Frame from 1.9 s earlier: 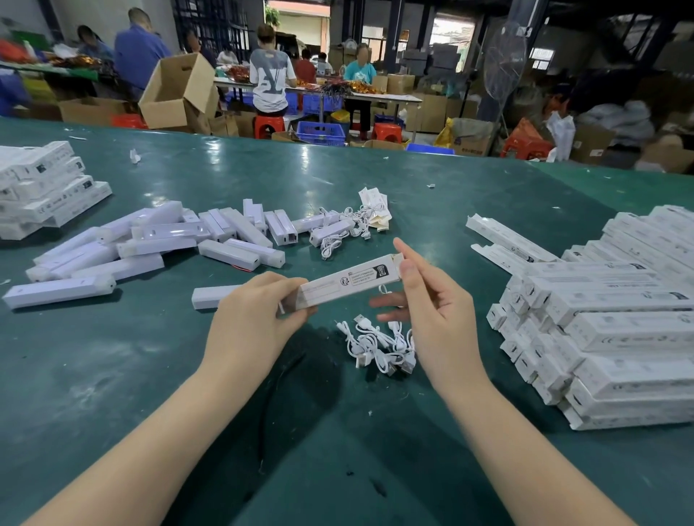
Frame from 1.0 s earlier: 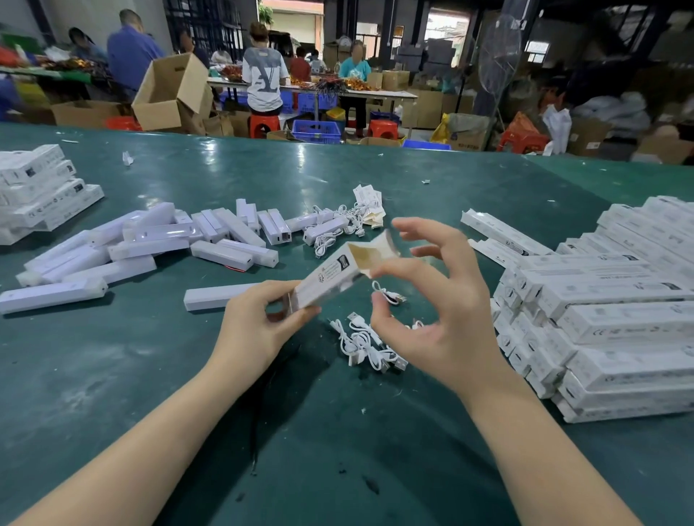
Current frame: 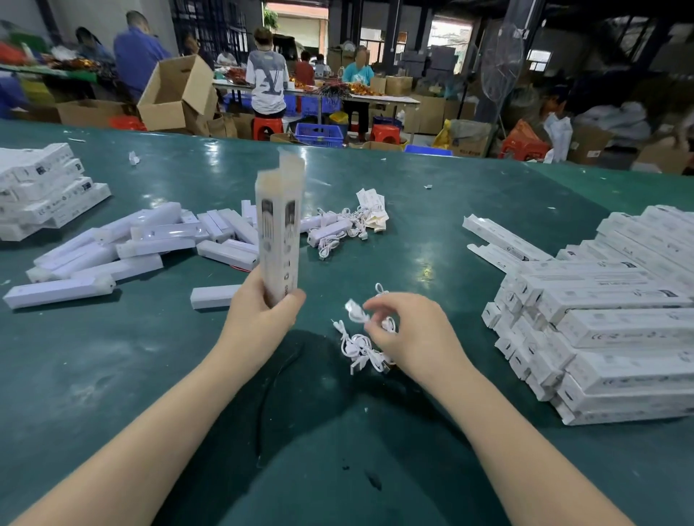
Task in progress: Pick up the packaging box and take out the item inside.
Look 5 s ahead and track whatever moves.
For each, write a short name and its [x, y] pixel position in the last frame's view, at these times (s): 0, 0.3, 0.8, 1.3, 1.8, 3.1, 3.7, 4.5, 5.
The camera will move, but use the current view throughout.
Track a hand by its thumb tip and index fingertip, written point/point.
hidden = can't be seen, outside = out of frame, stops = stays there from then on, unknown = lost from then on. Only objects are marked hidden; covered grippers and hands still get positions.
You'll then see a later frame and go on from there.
white printed packaging box: [280, 239] [294, 264] [304, 276] [300, 268] [329, 283] [331, 281] [336, 295] stops
coiled white USB cable: [369, 317] [339, 308] [343, 323] [369, 286] [397, 266] hidden hidden hidden hidden
left hand: [301, 290]/[294, 284] [347, 308]/[337, 303] [342, 328]/[317, 322] [341, 308]/[327, 310] [298, 300]/[282, 305] [315, 313]/[298, 315] [314, 317]/[301, 315] [307, 313]/[302, 307] [303, 314]/[299, 307]
right hand: [373, 320]/[360, 308] [342, 324]/[335, 294] [341, 339]/[338, 303] [358, 302]/[374, 285] [399, 274]/[404, 253] [390, 282]/[368, 256] [388, 272]/[400, 234] [399, 266]/[387, 248] [363, 287]/[373, 241]

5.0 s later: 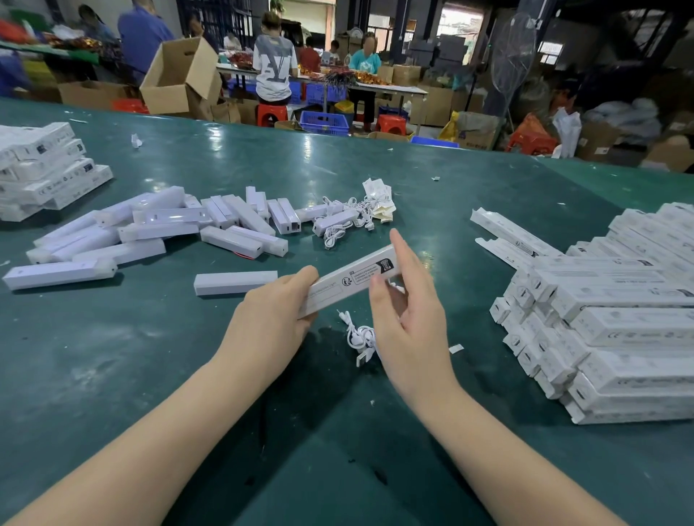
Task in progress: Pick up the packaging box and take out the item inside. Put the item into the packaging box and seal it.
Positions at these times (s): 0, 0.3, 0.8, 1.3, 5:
white printed packaging box: [345, 281] [358, 256] [415, 251] [633, 186] hidden
white printed packaging box: [516, 233] [516, 233] [516, 233] [516, 233] [403, 237]
white printed packaging box: [504, 253] [504, 253] [504, 253] [504, 253] [401, 217]
bunch of flat white boxes: [380, 198] [380, 198] [380, 198] [380, 198] [375, 179]
left hand: [309, 304]/[306, 296] [325, 270]/[300, 225] [355, 277]/[359, 244] [344, 277]/[367, 255] unknown
right hand: [374, 277]/[385, 229] [410, 261]/[435, 228] [406, 249]/[412, 227] [638, 240]/[682, 182] [381, 214]/[394, 214]

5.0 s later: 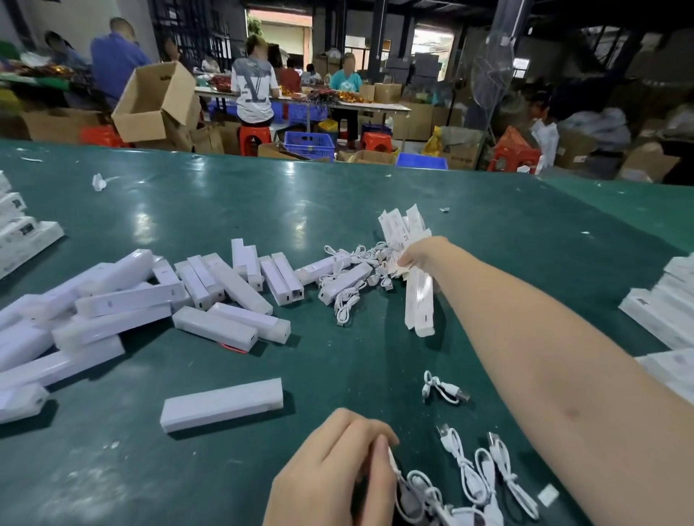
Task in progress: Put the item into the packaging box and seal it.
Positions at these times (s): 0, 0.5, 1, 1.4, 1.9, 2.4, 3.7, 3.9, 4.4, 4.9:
white printed packaging box: [420, 284] [465, 394] [470, 408] [435, 311] [295, 406] [294, 424] [229, 416] [239, 412] [244, 424] [236, 431]
white printed packaging box: [421, 266] [458, 356] [474, 337] [485, 351] [505, 376] stops
bunch of flat white boxes: [399, 235] [419, 314] [432, 371] stops
right hand: [396, 263]/[409, 260] [422, 327]/[441, 301] [437, 385]/[478, 364] [456, 366]/[467, 316] [358, 479]/[336, 388] [343, 436]/[308, 475] outside/[326, 494] outside/[328, 481] outside/[303, 515] outside/[282, 507]

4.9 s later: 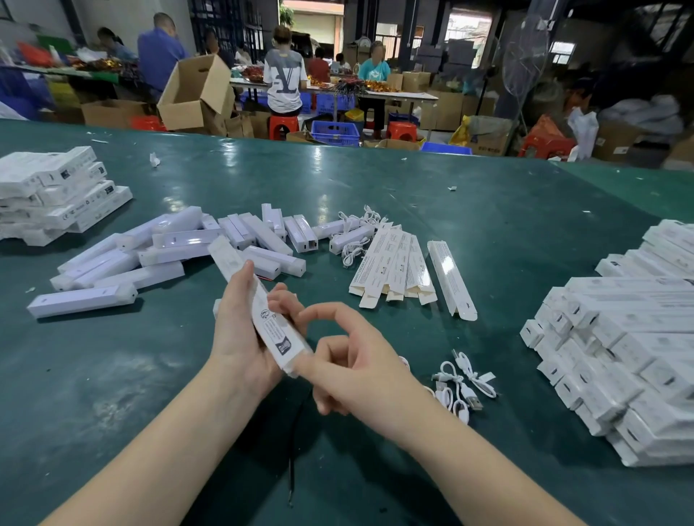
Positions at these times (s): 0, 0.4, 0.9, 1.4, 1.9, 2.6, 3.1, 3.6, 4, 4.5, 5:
white printed packaging box: [264, 309] [273, 317] [249, 240] [267, 285] [302, 286] [300, 294] [311, 298] [304, 283] [300, 303] [294, 305] [296, 316]
coiled white USB cable: [377, 362] [377, 362] [377, 362] [377, 362] [377, 362] [377, 362] [377, 362] [375, 361] [361, 317] [342, 314] [342, 335]
white rectangular LED lamp: [233, 297] [233, 297] [253, 309] [296, 319] [456, 245] [411, 266] [357, 291] hidden hidden hidden hidden
left hand: [254, 256]/[280, 287] [272, 263]/[284, 293] [254, 268]/[244, 264] [283, 312]/[277, 298] [306, 299]/[303, 285] [286, 312]/[291, 295] [301, 313]/[304, 298] [301, 298]/[289, 306] [337, 301]/[339, 299] [341, 303]/[335, 289] [338, 331]/[334, 328]
right hand: [293, 366]/[291, 330] [279, 367]/[296, 310] [311, 344]/[313, 299] [340, 329]/[338, 292] [478, 244]/[489, 235] [436, 251]/[438, 228] [381, 270]/[380, 274] [362, 351]/[372, 338] [353, 313]/[354, 298] [335, 322]/[338, 275] [343, 360]/[317, 311]

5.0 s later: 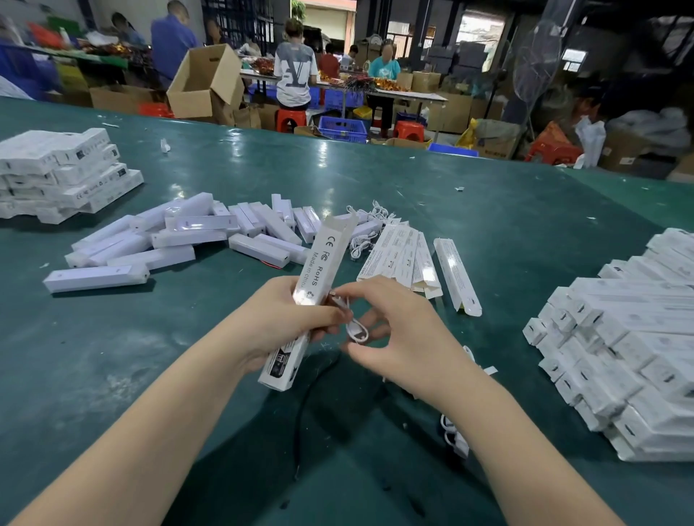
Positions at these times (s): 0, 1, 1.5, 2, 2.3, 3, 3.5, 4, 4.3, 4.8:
white printed packaging box: [308, 302] [305, 308] [332, 302] [335, 302] [333, 300] [329, 296] [328, 297] [326, 294] [334, 296] [323, 291]
coiled white USB cable: [351, 322] [366, 306] [407, 269] [389, 268] [390, 273] [383, 266] hidden hidden hidden hidden
left hand: [347, 318]/[344, 314] [351, 318]/[346, 295] [328, 314]/[339, 292] [334, 308]/[339, 286] [326, 310]/[338, 284] [322, 306]/[331, 283] [320, 304]/[333, 283] [319, 305]/[317, 296] [325, 308]/[325, 293] [317, 305]/[312, 292]
right hand: [351, 346]/[329, 297] [351, 308]/[360, 293] [414, 253]/[405, 256] [392, 258]/[389, 260] [396, 262]/[396, 262] [389, 273]/[396, 265] [385, 287]/[370, 279] [375, 299]/[354, 279] [385, 279]/[380, 252] [351, 289]/[351, 257]

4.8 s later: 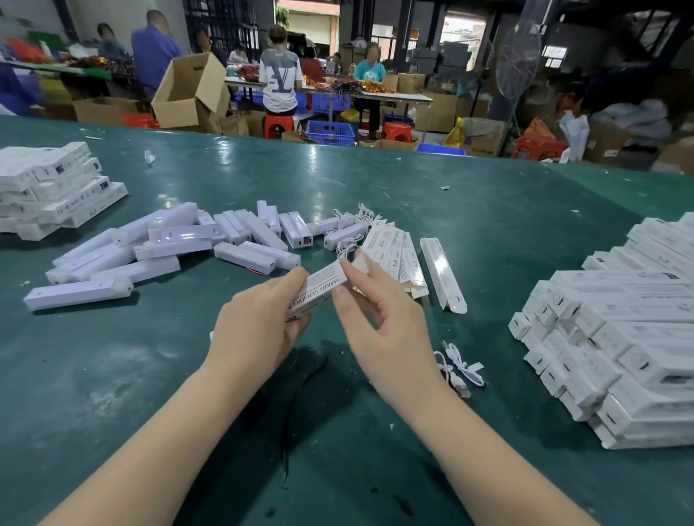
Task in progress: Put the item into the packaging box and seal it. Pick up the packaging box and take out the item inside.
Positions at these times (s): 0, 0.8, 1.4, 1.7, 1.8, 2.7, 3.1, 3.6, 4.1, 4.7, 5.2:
white printed packaging box: [304, 296] [311, 299] [319, 301] [333, 290] [358, 270] [517, 229] [597, 262] [624, 269] stops
white printed packaging box: [442, 275] [442, 275] [442, 275] [442, 275] [442, 275] [442, 275] [442, 275] [442, 275] [443, 275] [288, 275] [274, 275]
left hand: [302, 310]/[296, 297] [303, 315]/[298, 301] [310, 318]/[303, 303] [342, 299]/[317, 278] [339, 280]/[310, 246] [360, 315]/[354, 260] [359, 323]/[376, 295] [362, 337]/[387, 324] [358, 338]/[374, 345] [303, 253]/[327, 257] [289, 251]/[301, 258]
right hand: [331, 292]/[332, 260] [363, 269]/[359, 257] [354, 279]/[352, 256] [370, 270]/[379, 236] [404, 261]/[414, 230] [450, 232]/[444, 237] [498, 256]/[507, 252] [529, 259]/[506, 246] [441, 306]/[430, 288] [363, 293]/[338, 279] [347, 294]/[344, 287]

